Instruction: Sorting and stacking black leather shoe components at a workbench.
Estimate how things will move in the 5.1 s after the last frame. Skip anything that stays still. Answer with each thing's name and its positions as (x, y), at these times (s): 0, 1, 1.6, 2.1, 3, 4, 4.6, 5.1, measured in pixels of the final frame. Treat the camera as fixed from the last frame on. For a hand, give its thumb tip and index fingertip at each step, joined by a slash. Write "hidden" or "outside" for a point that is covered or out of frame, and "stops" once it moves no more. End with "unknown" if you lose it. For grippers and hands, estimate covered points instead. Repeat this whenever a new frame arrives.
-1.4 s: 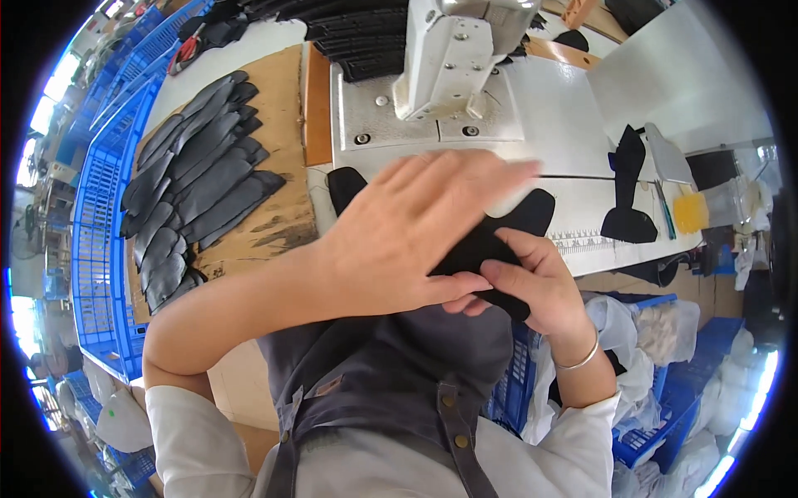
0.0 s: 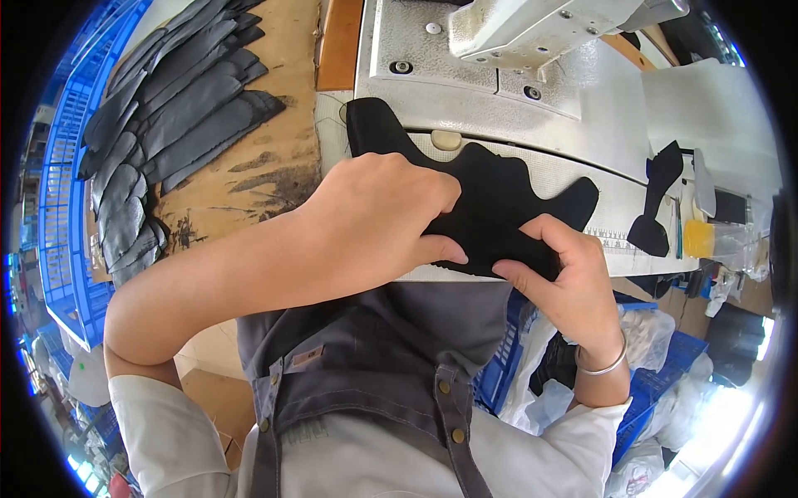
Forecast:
left hand: (452, 256)/(417, 217) (416, 225)/(388, 212) (410, 245)/(390, 225) (430, 316)/(473, 242) (437, 310)/(489, 255) outside unknown
right hand: (500, 268)/(522, 239) (482, 268)/(518, 225) (482, 267)/(521, 227) (523, 257)/(553, 266) (520, 285)/(548, 236) (595, 207)/(603, 161) outside (610, 22)/(597, 20)

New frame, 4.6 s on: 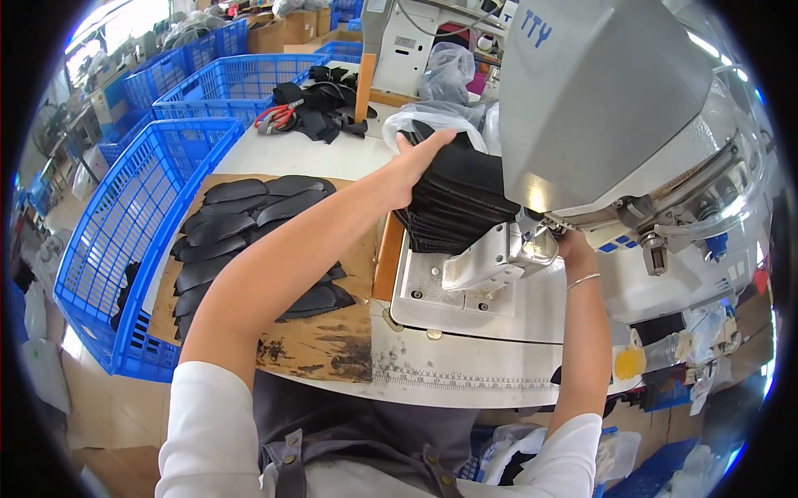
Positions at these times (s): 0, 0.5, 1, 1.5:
stack of black shoe upper pieces: (459, 195) (461, 194) (425, 197) (448, 200)
left hand: (450, 131)/(409, 142) (434, 138)/(382, 150) (387, 136)/(386, 161) (421, 145)/(412, 175)
right hand: (568, 202)/(549, 199) (563, 217)/(554, 216) (596, 236)/(602, 233) (447, 151)/(483, 141)

